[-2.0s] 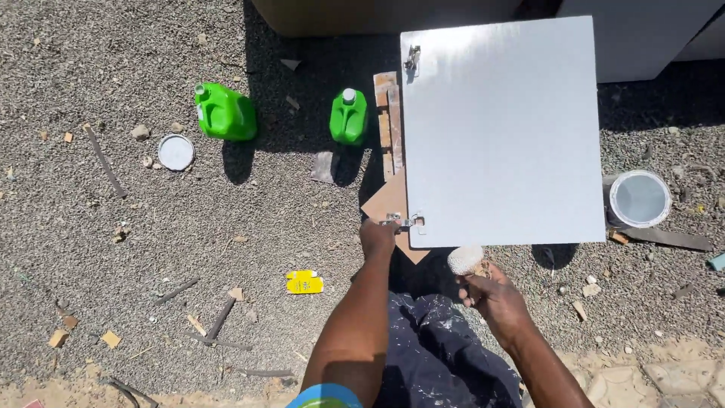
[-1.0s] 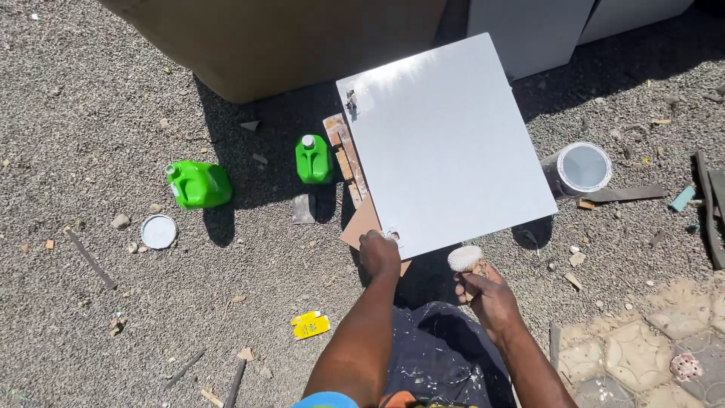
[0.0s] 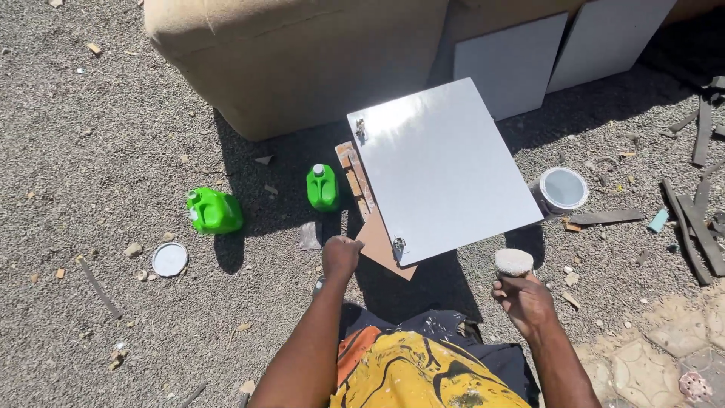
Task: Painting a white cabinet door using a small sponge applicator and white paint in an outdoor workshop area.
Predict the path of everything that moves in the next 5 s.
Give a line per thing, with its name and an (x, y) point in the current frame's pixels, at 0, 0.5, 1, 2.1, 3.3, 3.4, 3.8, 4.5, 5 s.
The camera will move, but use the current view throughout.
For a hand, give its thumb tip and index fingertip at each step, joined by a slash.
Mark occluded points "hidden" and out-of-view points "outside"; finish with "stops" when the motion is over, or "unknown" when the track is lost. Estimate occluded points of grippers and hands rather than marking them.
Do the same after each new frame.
white cabinet door with two hinges: (442, 170) (442, 170) (442, 170) (442, 162) (454, 183) (456, 192) (466, 271) outside outside
small white sponge applicator: (513, 263) (466, 272) (492, 268) (490, 268) (485, 309) (482, 323) outside outside outside
left hand: (362, 243)/(355, 253) (321, 196)/(326, 199) (360, 157)/(361, 164) (430, 69)/(413, 88) (465, 65)/(445, 96) (476, 69)/(452, 102) (538, 145)/(499, 174) outside outside
right hand: (503, 279)/(505, 265) (446, 274)/(456, 269) (475, 260)/(473, 263) (491, 250)/(473, 259) (490, 291)/(471, 294) (489, 307)/(470, 308) outside outside outside

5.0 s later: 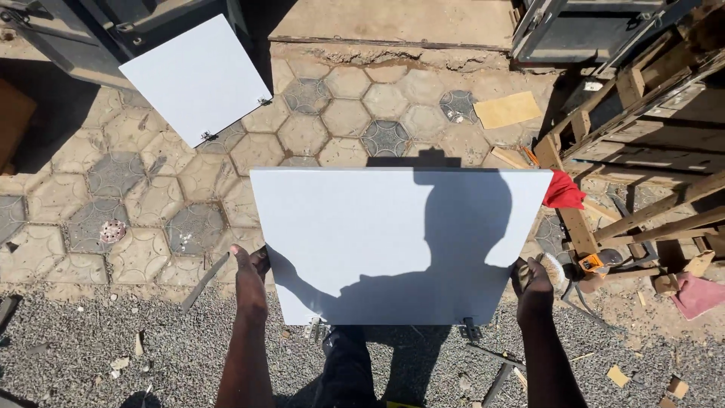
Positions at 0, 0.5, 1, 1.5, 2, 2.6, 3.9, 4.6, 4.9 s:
white cabinet door with two hinges: (394, 247) (410, 111) (375, 40) outside outside (482, 4) (532, 58) stops
small white sponge applicator: (548, 272) (544, 160) (493, 72) (494, 18) (507, 33) (560, 75) (578, 96) stops
left hand: (230, 251)/(269, 248) (258, 106)/(289, 115) (235, 53)/(258, 72) outside outside outside (485, 44)/(483, 41) (487, 45)/(478, 46) (483, 49)/(484, 48)
right hand: (529, 259)/(522, 256) (530, 153)/(530, 153) (483, 70)/(477, 72) (484, 12)/(474, 19) (502, 22)/(495, 31) (555, 68)/(547, 73) (575, 91)/(574, 93) stops

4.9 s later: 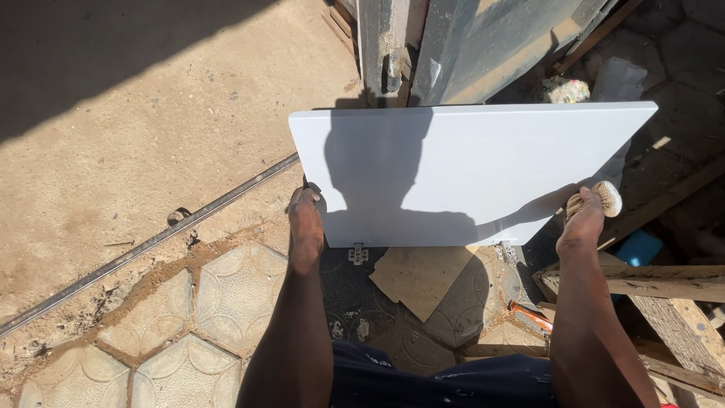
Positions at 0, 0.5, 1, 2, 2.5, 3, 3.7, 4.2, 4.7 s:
small white sponge applicator: (603, 199) (595, 199) (602, 201) (540, 329) outside hidden hidden hidden hidden
left hand: (317, 199)/(320, 191) (320, 194)/(322, 186) (309, 187)/(307, 173) (369, 328)/(370, 323) outside unknown
right hand: (586, 192)/(589, 206) (579, 189)/(580, 198) (586, 192)/(580, 203) (518, 332)/(515, 329) outside unknown

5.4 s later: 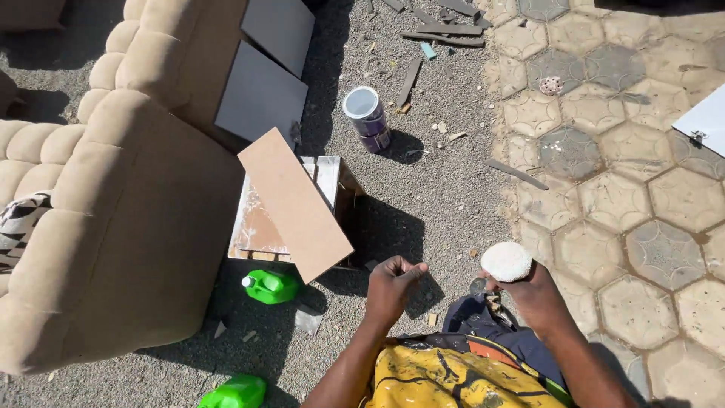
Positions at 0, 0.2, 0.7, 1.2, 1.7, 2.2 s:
small white sponge applicator: (506, 262) (481, 216) (519, 99) outside outside outside
left hand: (427, 264)/(415, 280) (415, 231)/(405, 252) (433, 127)/(441, 115) (420, 27)/(424, 27) outside outside
right hand: (490, 277)/(488, 269) (467, 232)/(467, 220) (514, 116)/(505, 105) (489, 14)/(485, 13) outside outside

